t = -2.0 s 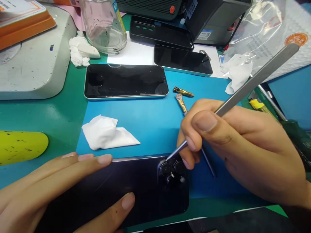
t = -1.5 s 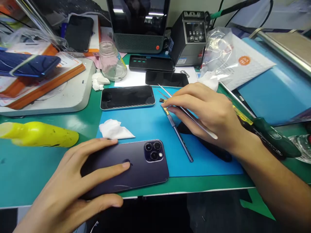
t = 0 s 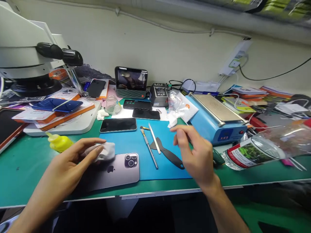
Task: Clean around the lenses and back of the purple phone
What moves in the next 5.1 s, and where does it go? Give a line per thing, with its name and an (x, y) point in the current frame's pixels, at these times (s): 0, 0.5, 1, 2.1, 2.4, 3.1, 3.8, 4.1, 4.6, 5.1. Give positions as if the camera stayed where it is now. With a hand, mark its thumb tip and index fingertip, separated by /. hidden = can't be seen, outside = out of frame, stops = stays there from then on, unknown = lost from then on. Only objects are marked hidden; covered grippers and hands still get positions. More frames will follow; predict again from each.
white cleaning wipe: (103, 152) hidden hidden (121, 148) (124, 156) (127, 160) (127, 158) (126, 157) (128, 156) (128, 155)
yellow squeeze bottle: (60, 143) (60, 143) (60, 143) (160, 150) (167, 161) (153, 169) (149, 162) (149, 164) (171, 152) (180, 132)
right hand: (174, 129)/(168, 128) (200, 159)/(197, 151) (147, 136)/(143, 132) (157, 156)/(160, 140) (166, 166)/(164, 151) (157, 173)/(151, 159) (154, 167)/(146, 154) (156, 168)/(148, 155) (173, 155)/(173, 142) (177, 137)/(182, 127)

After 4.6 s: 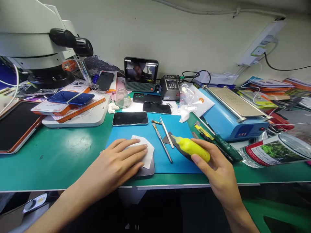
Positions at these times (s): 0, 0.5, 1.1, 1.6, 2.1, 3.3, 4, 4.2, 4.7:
white cleaning wipe: (144, 150) (144, 149) (143, 151) (145, 148) (138, 151) (153, 149) (146, 151) (144, 150) (142, 151)
yellow squeeze bottle: (193, 149) (200, 128) (196, 131) (197, 132) (197, 130) hidden (198, 130) stops
left hand: (139, 163)/(149, 151) (143, 168)/(152, 154) (145, 168)/(153, 152) (148, 169)/(155, 151) (135, 174)/(145, 153) (148, 149)/(157, 145) (146, 165)/(152, 152) (136, 163)/(147, 151) (139, 167)/(147, 156)
right hand: (193, 152)/(192, 139) (196, 133)/(200, 123) (191, 136)/(197, 125) (190, 137)/(197, 126) (188, 138)/(201, 123) unknown

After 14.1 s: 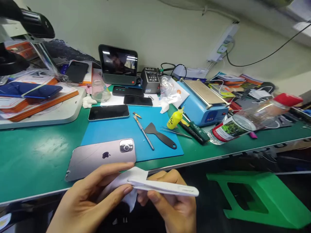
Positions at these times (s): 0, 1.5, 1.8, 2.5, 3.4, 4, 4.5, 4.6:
metal tweezers: (177, 133) (177, 133) (172, 130) (172, 130) (142, 163) (142, 166) (137, 178) (137, 178)
white cleaning wipe: (127, 183) hidden hidden hidden (113, 176) (105, 173) (94, 182) (95, 182)
white tweezers: (164, 188) (181, 126) stops
right hand: (149, 190)/(149, 193) (173, 128)/(172, 126) (171, 131)/(173, 129) (169, 137)/(166, 129) (137, 164)/(126, 157) (138, 164)/(132, 170) (133, 177)/(130, 189) (133, 179)/(128, 187)

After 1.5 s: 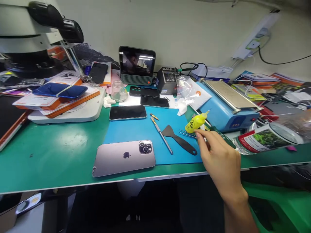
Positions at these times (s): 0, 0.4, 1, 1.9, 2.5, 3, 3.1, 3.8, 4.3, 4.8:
metal tweezers: (190, 135) (190, 135) (194, 136) (163, 169) (163, 172) (157, 184) (158, 184) (155, 188) (154, 196) (154, 199)
white cleaning wipe: hidden hidden hidden (137, 181) (131, 176) (124, 186) (124, 186) (125, 194) (126, 192) (130, 196)
right hand: (195, 134)/(193, 131) (191, 137)/(193, 134) (194, 144)/(191, 135) (162, 171)/(152, 163) (162, 171)/(156, 177) (160, 185)/(154, 196) (159, 186)/(153, 194) (155, 189)/(151, 204) (154, 200)/(147, 210) (157, 203)/(147, 206)

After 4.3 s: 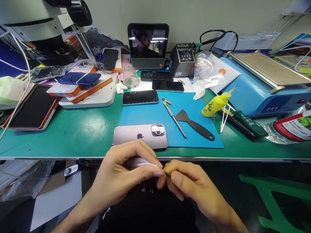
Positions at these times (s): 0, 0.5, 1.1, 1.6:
white cleaning wipe: (141, 164) (144, 168) (153, 171) (160, 169)
left hand: (163, 167)/(159, 170) (164, 168)/(158, 169) (178, 189)/(169, 178) (179, 177)/(176, 174)
right hand: (168, 175)/(161, 183) (170, 179)/(160, 179) (169, 172)/(166, 198) (173, 180)/(174, 166)

